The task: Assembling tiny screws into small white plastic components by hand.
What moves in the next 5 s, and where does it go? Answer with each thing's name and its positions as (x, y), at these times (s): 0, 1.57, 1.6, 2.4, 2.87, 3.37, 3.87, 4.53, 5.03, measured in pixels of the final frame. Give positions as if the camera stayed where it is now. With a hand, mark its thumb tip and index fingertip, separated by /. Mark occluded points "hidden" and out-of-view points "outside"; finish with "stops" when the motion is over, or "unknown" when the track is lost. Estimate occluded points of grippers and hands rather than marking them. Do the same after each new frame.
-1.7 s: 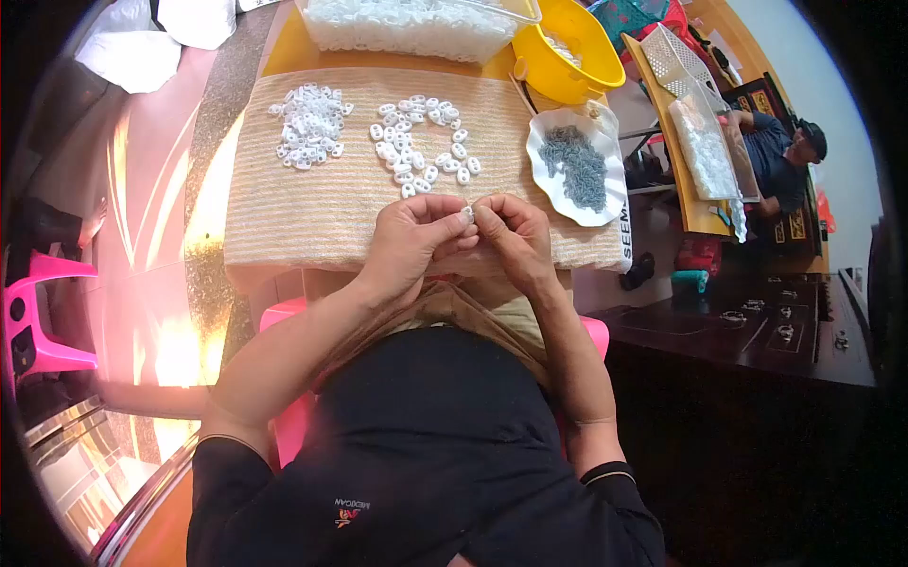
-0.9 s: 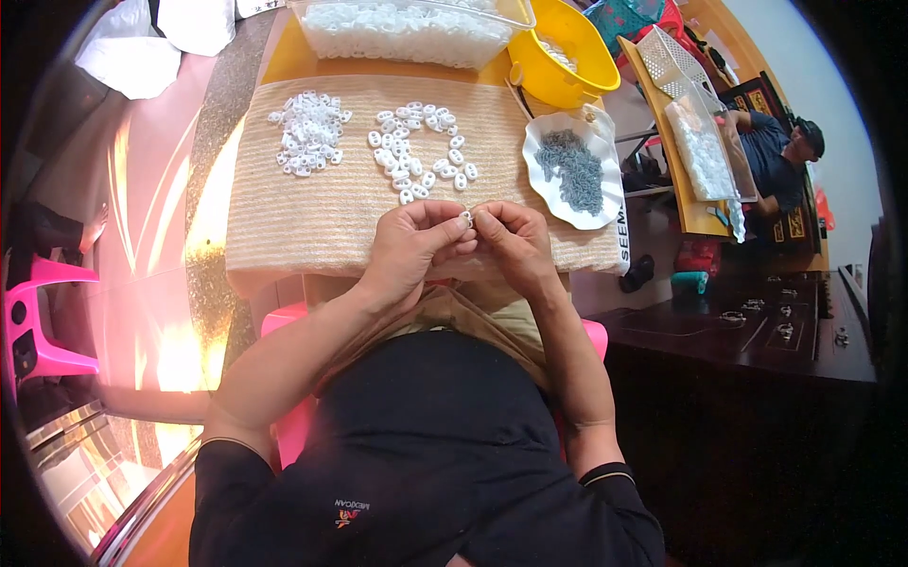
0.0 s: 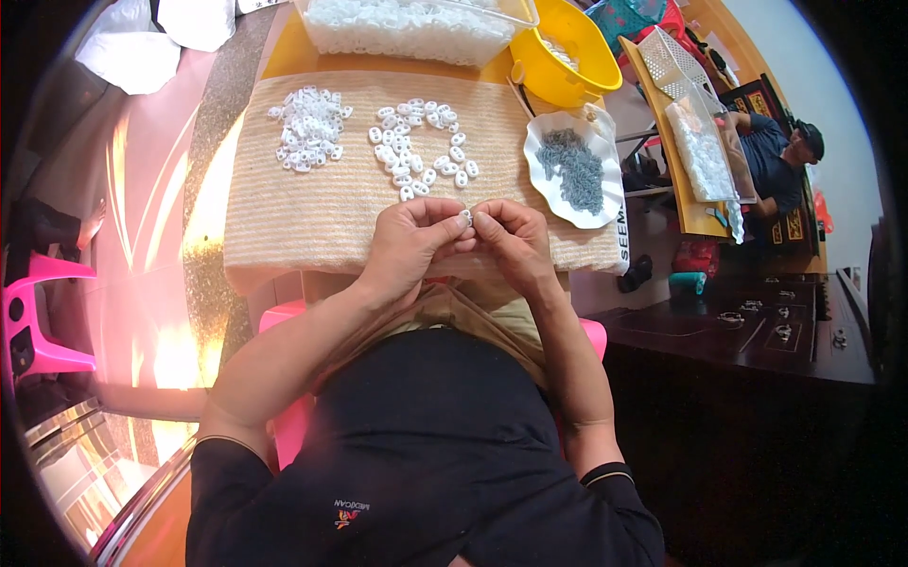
white oval plastic cap: (471, 169) (471, 169) (471, 169) (471, 169) (471, 171) hidden hidden hidden (485, 201)
right hand: (479, 217)/(471, 219) (481, 216)/(470, 214) (480, 216)/(470, 215) (490, 175)/(487, 159) (479, 175)/(476, 160) (478, 176)/(478, 163) (490, 185)/(488, 179) (489, 189)/(480, 179) (489, 213)/(482, 192)

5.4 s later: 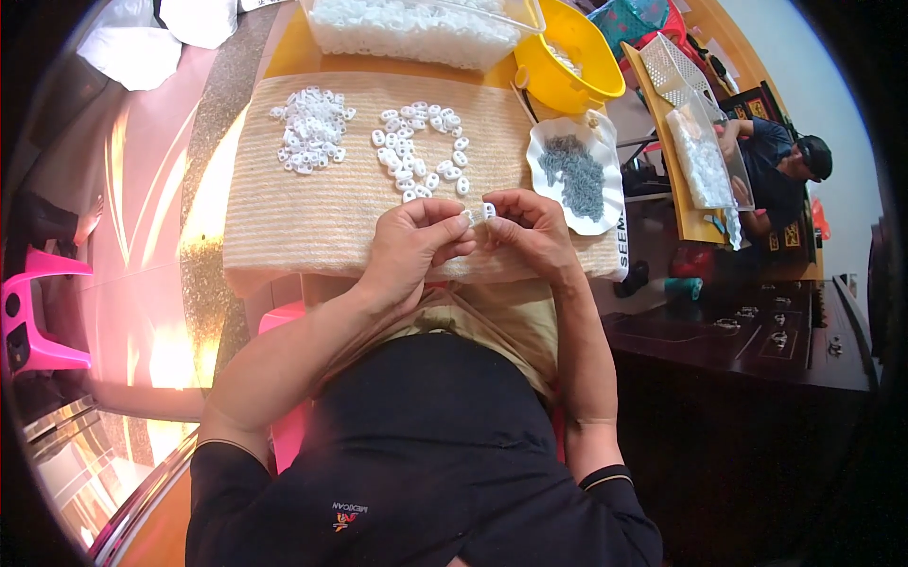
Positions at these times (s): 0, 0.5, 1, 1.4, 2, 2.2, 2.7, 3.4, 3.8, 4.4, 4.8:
small white plastic housing: (467, 217) (468, 218) (467, 219) (470, 221) (471, 222) (472, 222) (475, 225) (472, 232) stops
white oval plastic cap: (490, 211) (490, 212) (487, 215) (483, 218) (478, 219) (479, 219) (480, 221) (478, 226) stops
left hand: (460, 218)/(460, 213) (462, 219)/(463, 215) (464, 220)/(464, 215) (466, 221)/(467, 217) (468, 221)/(469, 218) (468, 224)/(468, 218) (464, 222)/(465, 219) (463, 230)/(463, 226) (462, 233)/(461, 230) (468, 228)/(468, 225) (473, 233)/(469, 235)
right hand: (490, 221)/(483, 202) (492, 222)/(484, 203) (491, 225)/(483, 204) (489, 226)/(481, 208) (484, 229)/(475, 209) (484, 230)/(475, 210) (485, 231)/(473, 213) (483, 242)/(471, 221) (482, 245)/(470, 223) (484, 242)/(472, 218) (482, 249)/(473, 225)

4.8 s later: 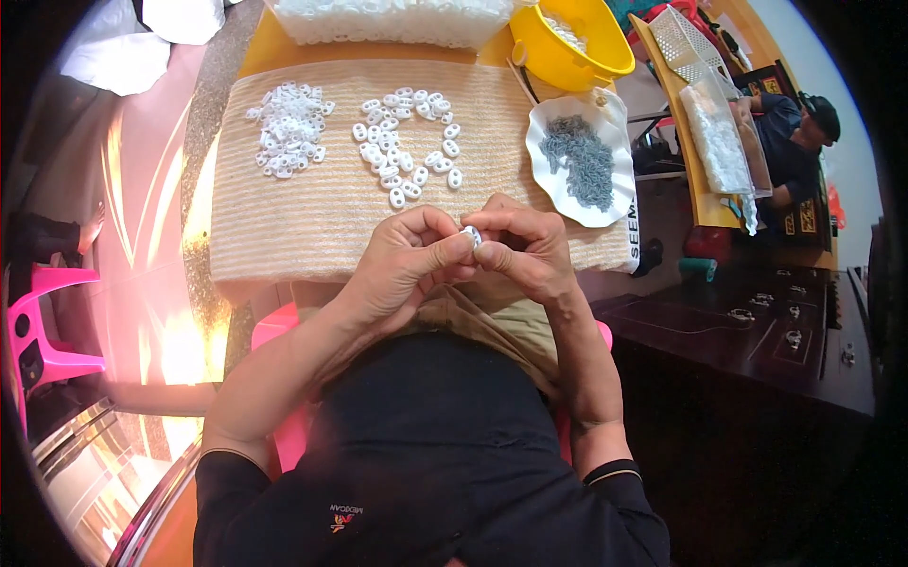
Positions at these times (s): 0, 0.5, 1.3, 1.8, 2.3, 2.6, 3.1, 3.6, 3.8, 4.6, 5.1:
small white plastic piece: (447, 118) (447, 118) (447, 118) (447, 118) (447, 118) (447, 118) (447, 118) (450, 145) (452, 157) (459, 211) (464, 217)
left hand: (463, 237)/(459, 238) (466, 238)/(462, 240) (470, 231)/(470, 235) (471, 235)/(476, 237) (472, 236)/(473, 237) (475, 235)/(470, 240) (473, 237)/(476, 238) (474, 237)/(476, 238) (474, 238)/(475, 239) (445, 210)/(454, 213) (452, 215)/(462, 223)
right hand: (476, 252)/(465, 225) (475, 254)/(464, 231) (618, 56)/(623, 52) (472, 157)/(471, 144) (445, 166)/(443, 152) (449, 170)/(453, 161) (472, 130)/(462, 118) (451, 122)/(457, 116) (452, 125)/(460, 117) (466, 216)/(462, 202) (466, 229)/(466, 214)

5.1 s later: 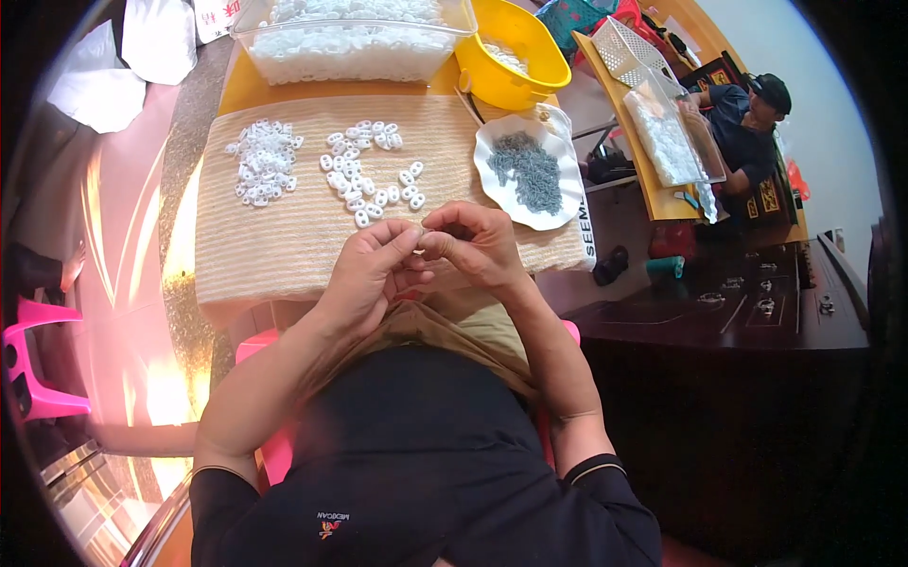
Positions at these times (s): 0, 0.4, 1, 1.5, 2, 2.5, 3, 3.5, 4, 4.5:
small white plastic piece: (421, 230) (424, 243) (426, 246) (428, 249) stops
right hand: (425, 241)/(424, 228) (429, 251)/(427, 239) (513, 185)/(513, 169) (509, 181)/(509, 169) (510, 175)/(508, 169) (508, 175)/(508, 166) (510, 175)/(505, 168) (517, 173)/(510, 166) (520, 174)/(523, 170) (497, 192)/(495, 188)

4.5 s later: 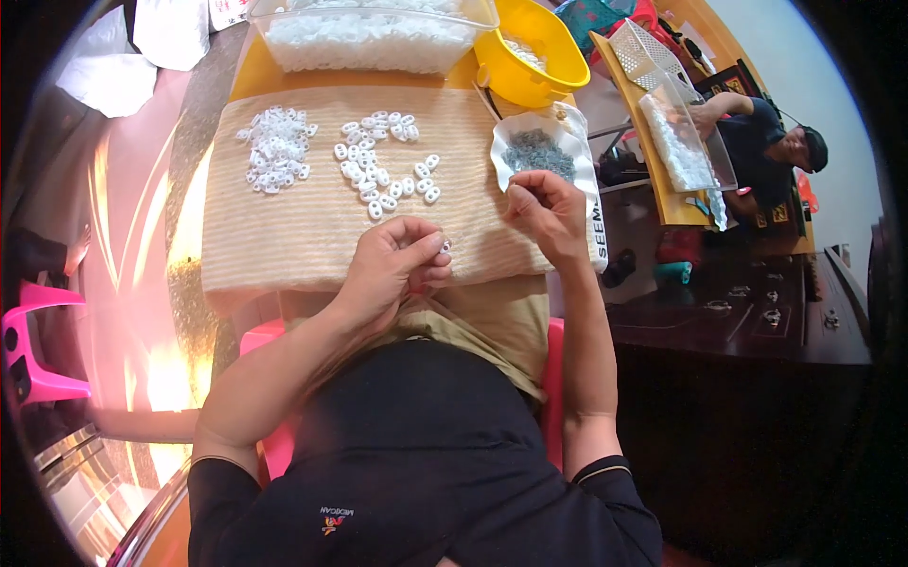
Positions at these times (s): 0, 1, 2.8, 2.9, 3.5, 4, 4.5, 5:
right hand: (513, 188)/(510, 184) (545, 163)/(545, 161) (453, 229)/(445, 239) (453, 229)/(444, 240) (468, 224)/(465, 221) (520, 178)/(523, 173) (453, 239)/(452, 238) (449, 235)/(447, 233)

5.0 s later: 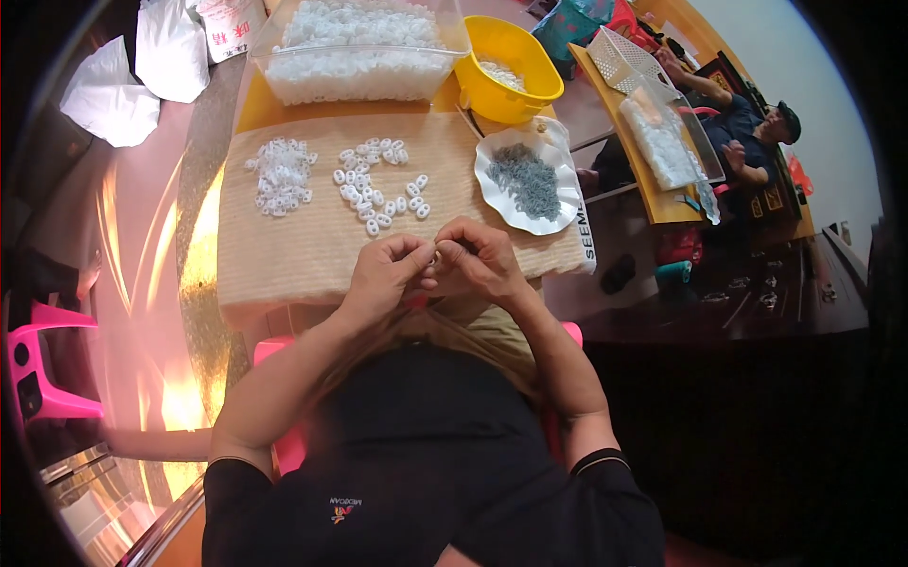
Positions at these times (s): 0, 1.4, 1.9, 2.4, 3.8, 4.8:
left hand: (430, 244)/(434, 253) (423, 244)/(427, 238) (424, 245)/(429, 239) (424, 245)/(427, 240) (424, 250)/(427, 245) (420, 244)/(422, 238)
right hand: (440, 248)/(439, 246) (441, 245)/(438, 245) (443, 245)/(440, 245) (440, 247)/(439, 249) (439, 252)/(436, 251) (448, 227)/(444, 224)

